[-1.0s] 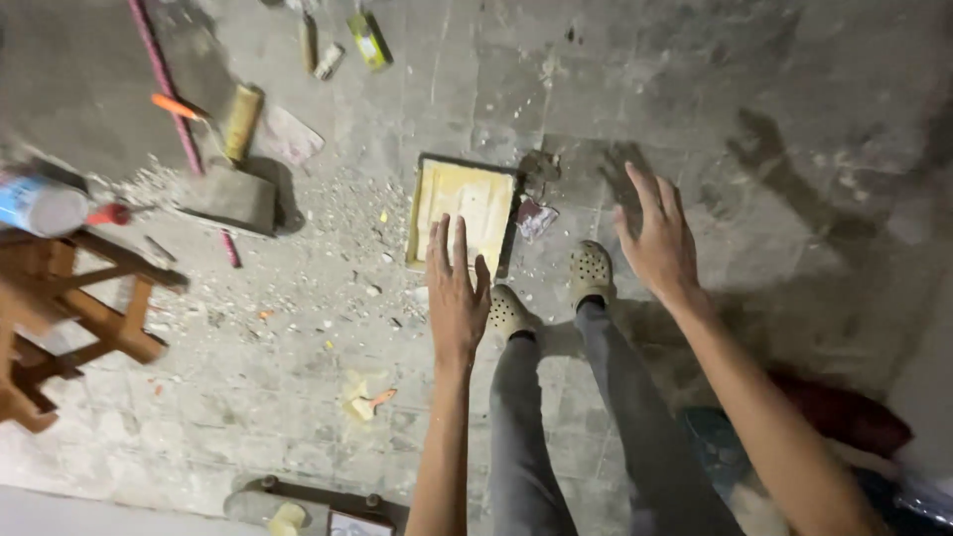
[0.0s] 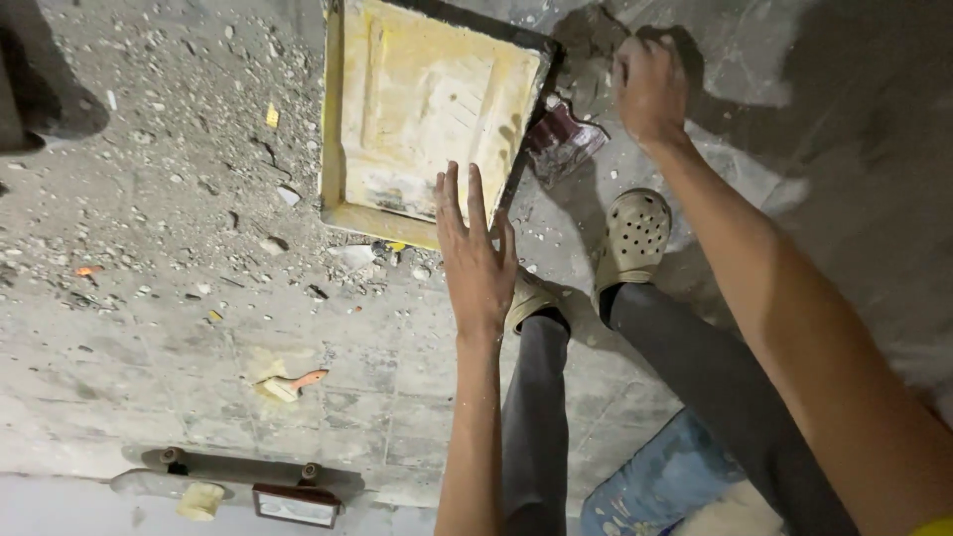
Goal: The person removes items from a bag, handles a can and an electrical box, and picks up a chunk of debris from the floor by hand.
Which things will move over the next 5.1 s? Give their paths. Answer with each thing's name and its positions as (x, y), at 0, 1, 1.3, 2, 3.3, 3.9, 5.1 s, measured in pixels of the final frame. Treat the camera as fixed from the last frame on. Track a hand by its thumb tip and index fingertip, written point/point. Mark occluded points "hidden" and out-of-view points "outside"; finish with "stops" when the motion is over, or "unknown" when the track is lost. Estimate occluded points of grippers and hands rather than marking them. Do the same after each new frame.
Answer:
gray-brown chunk of debris: (593, 77) (626, 83) (686, 134) hidden outside outside outside
left hand: (501, 215)/(470, 161) (504, 167)/(503, 166) (542, 244)/(522, 216) unknown
right hand: (620, 71)/(623, 61) (647, 100)/(663, 107) (730, 163)/(753, 174) unknown

